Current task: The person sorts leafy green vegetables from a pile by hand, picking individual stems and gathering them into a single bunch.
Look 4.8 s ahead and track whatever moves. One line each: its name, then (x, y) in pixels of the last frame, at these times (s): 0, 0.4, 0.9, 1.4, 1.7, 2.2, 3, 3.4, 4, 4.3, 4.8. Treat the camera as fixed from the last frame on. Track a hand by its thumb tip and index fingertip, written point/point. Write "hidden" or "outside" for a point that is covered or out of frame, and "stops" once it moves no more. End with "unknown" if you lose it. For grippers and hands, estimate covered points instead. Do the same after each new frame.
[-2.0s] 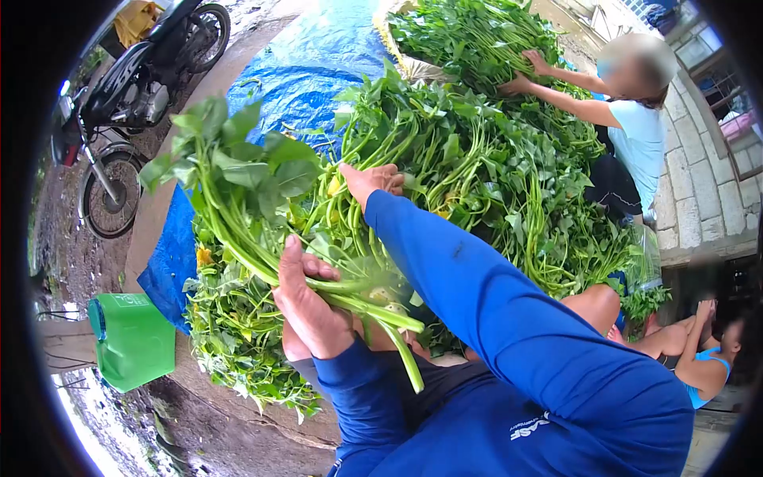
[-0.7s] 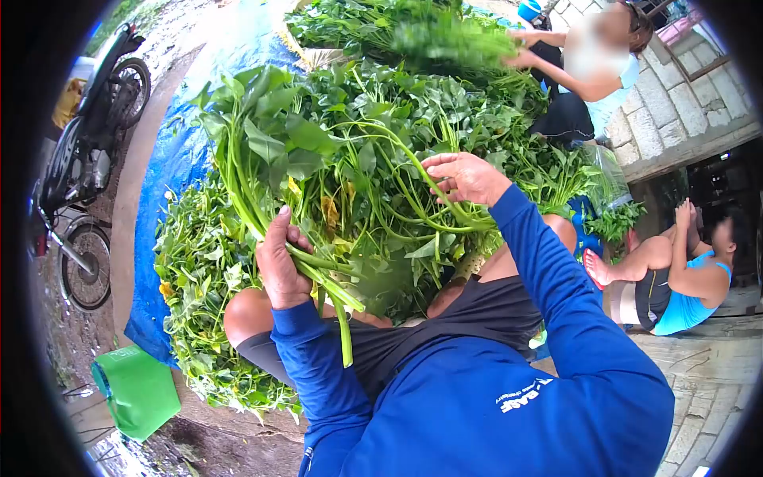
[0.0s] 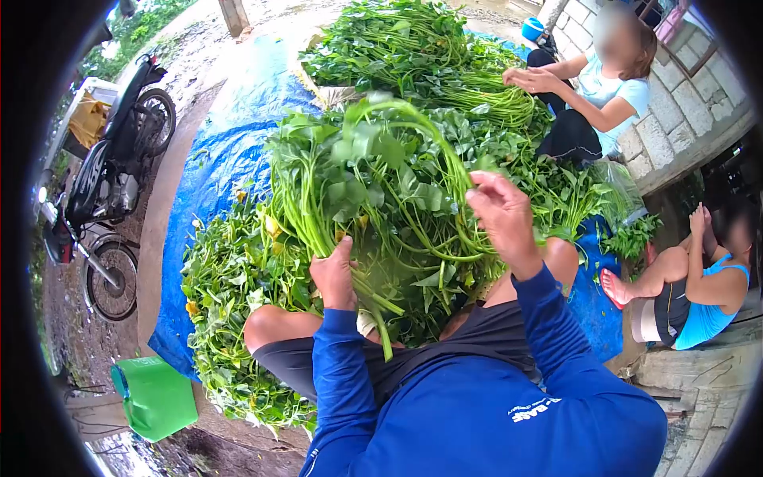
bunch of leafy green stems: (316, 215) (331, 219) (345, 233) (336, 232) (355, 216) (303, 228) (290, 232) (275, 222) (295, 225) (300, 230) (300, 230)
leafy green stem: (447, 149) (380, 178) hidden hidden hidden hidden hidden hidden hidden hidden hidden
leafy green stem: hidden hidden hidden hidden hidden hidden hidden hidden (427, 239) (423, 242) (433, 196)
left hand: (347, 238)/(340, 239) (360, 231)/(367, 244) (373, 244)/(378, 255) (365, 256)/(365, 265) (378, 245)/(376, 257) (325, 232)/(326, 249) (315, 233)/(319, 244) (281, 239)/(299, 250) (315, 237)/(317, 250) (325, 242)/(324, 256) (332, 239)/(332, 253)
right hand: (470, 194)/(469, 178) (406, 209)/(399, 188) (376, 273)/(376, 272) (375, 278)/(374, 273) (360, 171)/(356, 180) (406, 228)/(401, 229) (399, 313)/(406, 312) (417, 299)/(421, 302) (436, 248)/(439, 246) (436, 242)/(438, 243) (455, 215)/(444, 219)

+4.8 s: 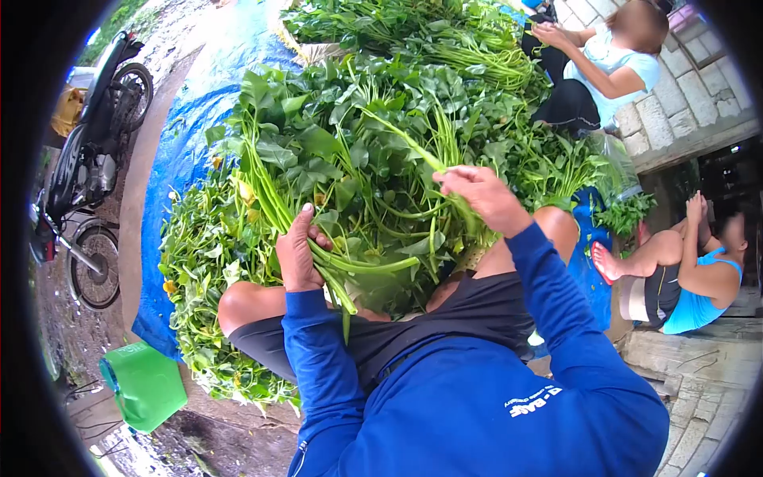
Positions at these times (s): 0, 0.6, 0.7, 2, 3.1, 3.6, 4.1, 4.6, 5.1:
bunch of leafy green stems: (272, 197) (297, 183) (299, 182) (257, 204) (243, 215) (267, 194) (282, 182) (306, 187) (321, 199)
leafy green stem: (423, 155) (443, 93) (422, 107) hidden hidden hidden hidden hidden hidden
leafy green stem: hidden hidden hidden hidden (381, 177) (421, 147) (441, 107) (345, 159) (359, 179)
left hand: (308, 205)/(308, 221) (335, 205)/(329, 211) (336, 204)/(335, 213) (288, 207)/(291, 224) (273, 217)/(279, 225) (298, 206)/(302, 220) (323, 207)/(323, 217) (338, 200)/(345, 213) (354, 209)/(356, 214)
right hand: (448, 178)/(434, 182) (476, 184)/(473, 171) (446, 191)/(445, 179) (383, 265)/(375, 254) (398, 226)/(393, 221) (457, 175)/(435, 170) (459, 204)/(449, 181) (391, 238)/(382, 222) (392, 242)/(382, 225)

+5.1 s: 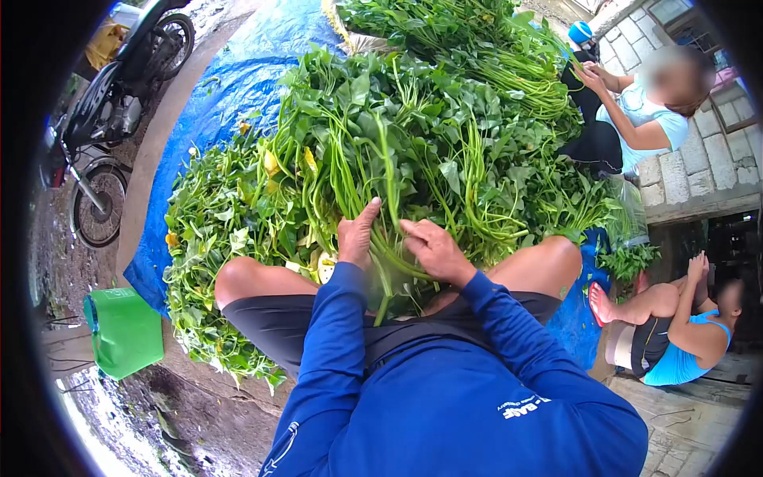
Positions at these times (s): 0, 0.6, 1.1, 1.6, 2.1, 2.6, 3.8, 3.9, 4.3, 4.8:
bunch of leafy green stems: (346, 185) (352, 178) (357, 181) (323, 187) (322, 179) (334, 182) (355, 183) (349, 176) (310, 163) (330, 167)
leafy green stem: hidden hidden hidden (436, 180) (446, 156) (437, 139) hidden hidden hidden hidden
left hand: (376, 201)/(376, 207) (374, 201)/(376, 210) (381, 212)/(377, 219) (352, 202)/(342, 200) (356, 202)/(344, 199) (369, 202)/(359, 196) (381, 207)/(382, 212) (378, 203)/(377, 208) (341, 187)/(339, 193) (360, 191)/(357, 197)
right hand: (408, 240)/(402, 222) (407, 243)/(398, 230) (393, 263)/(384, 248) (457, 218)/(458, 220) (465, 217)/(463, 213) (456, 199)/(461, 187) (380, 232)/(376, 230) (386, 234)/(388, 229) (408, 319)/(400, 314) (474, 202)/(479, 198)

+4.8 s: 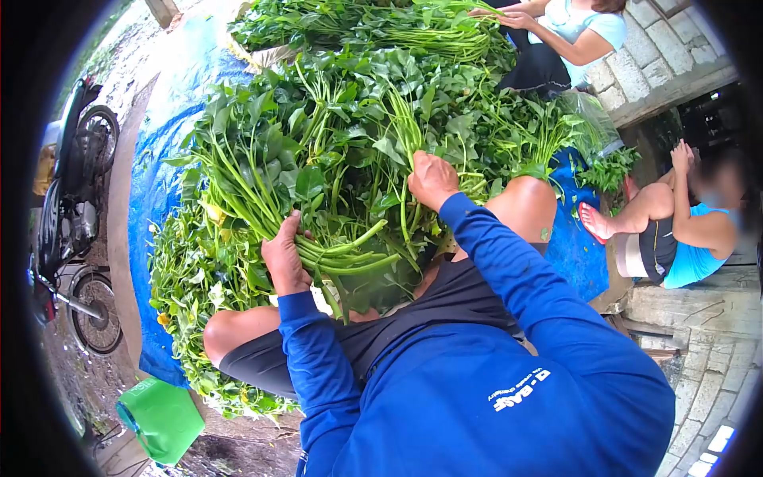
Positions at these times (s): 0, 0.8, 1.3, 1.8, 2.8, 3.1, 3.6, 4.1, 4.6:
bunch of leafy green stems: (256, 200) (249, 198) (251, 197) (253, 200) (281, 184) (296, 189) (302, 182) (265, 190) (238, 200)
leafy green stem: (408, 141) (404, 114) (375, 83) (365, 112) (306, 168) hidden hidden hidden hidden
left hand: (293, 211)/(293, 217) (291, 211)/(293, 218) (296, 212)/(294, 215) (297, 216)/(294, 217) (320, 194)/(323, 196) (327, 205)/(329, 208) (341, 216)/(338, 218) (307, 208)/(314, 209) (279, 207)/(287, 208)
right hand: (416, 172)/(421, 166) (422, 130)/(407, 128) (413, 104)/(391, 107) (392, 125)/(387, 126) (339, 201)/(346, 191) (344, 227)/(345, 221) (302, 142)/(319, 139) (329, 107)/(331, 107) (379, 263)/(373, 238)

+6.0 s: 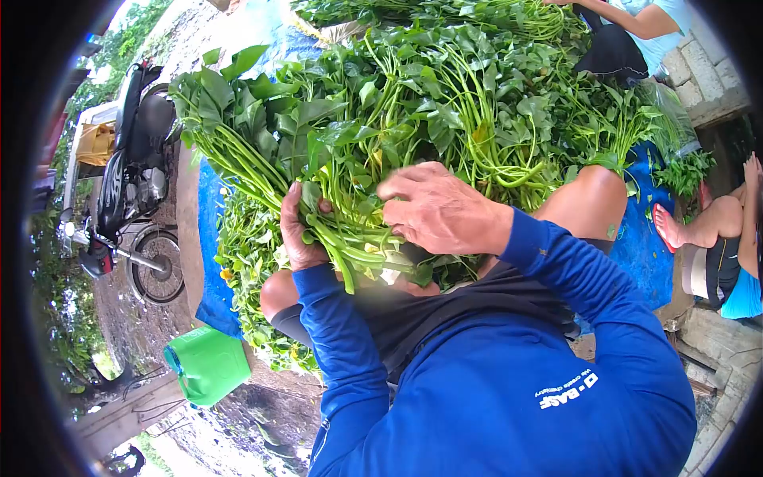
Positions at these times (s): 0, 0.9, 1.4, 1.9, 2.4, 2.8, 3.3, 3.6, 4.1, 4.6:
bunch of leafy green stems: (260, 173) (260, 167) (274, 164) (272, 189) (273, 192) (231, 220) (255, 192) (290, 158) (330, 171) (340, 166)
thin leafy sprig: hidden (332, 162) (392, 169) (453, 176) (150, 238) hidden hidden hidden hidden hidden
leafy green stem: hidden hidden hidden hidden hidden (366, 133) (344, 108) (331, 36) hidden hidden
left hand: (290, 184)/(303, 189) (287, 197)/(309, 189) (300, 193)/(319, 184) (297, 191)/(313, 188) (308, 194)/(317, 196) (261, 216)/(274, 216) (287, 196)/(303, 199) (326, 168)/(338, 175) (369, 183)/(374, 189) (376, 180)/(379, 192)
right hand: (402, 222)/(392, 214) (343, 188)/(355, 192) (384, 184)/(383, 176) (472, 172)/(466, 162) (234, 154)/(237, 142) (345, 169)/(356, 166) (352, 122)/(359, 126) (377, 97)/(385, 83) (378, 208)/(380, 204) (476, 167)/(483, 167)

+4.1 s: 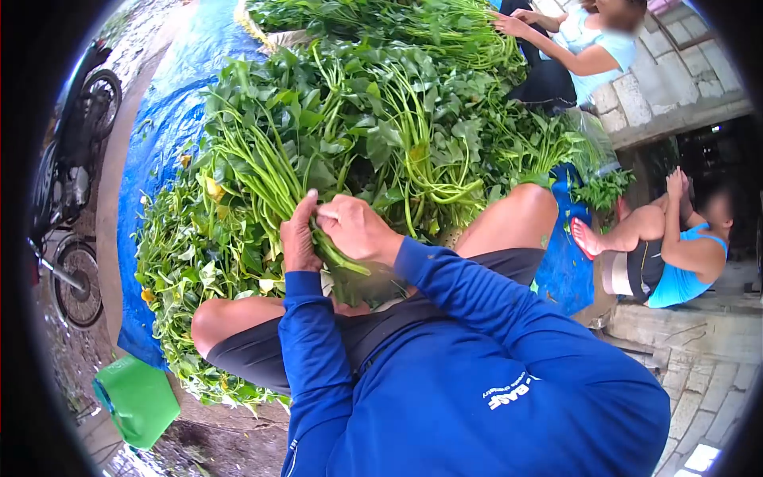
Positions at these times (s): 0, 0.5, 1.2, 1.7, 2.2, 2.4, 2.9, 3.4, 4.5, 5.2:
bunch of leafy green stems: (272, 179) (283, 174) (286, 167) (294, 166) (302, 161) (309, 171) (296, 170) (240, 165) (276, 166) (276, 157)
leafy green stem: hidden (412, 155) (435, 118) (403, 103) (363, 117) (336, 160) hidden hidden hidden hidden
leafy green stem: hidden hidden hidden hidden hidden hidden hidden hidden (428, 129) (429, 54)
left hand: (310, 194)/(314, 201) (319, 191)/(320, 204) (322, 193)/(326, 198) (333, 197)/(334, 198) (341, 197)/(342, 198) (340, 195)/(348, 200) (338, 189)/(338, 192) (281, 178)/(287, 188) (316, 189)/(313, 195) (321, 191)/(321, 190)
right hand: (321, 220)/(320, 217) (414, 184)/(420, 184) (451, 133)/(429, 127) (419, 177)/(407, 152) (393, 156)/(393, 158) (370, 203)/(363, 196) (385, 225)/(377, 205) (420, 297)/(413, 289) (436, 151)/(440, 150) (462, 86)/(441, 85)

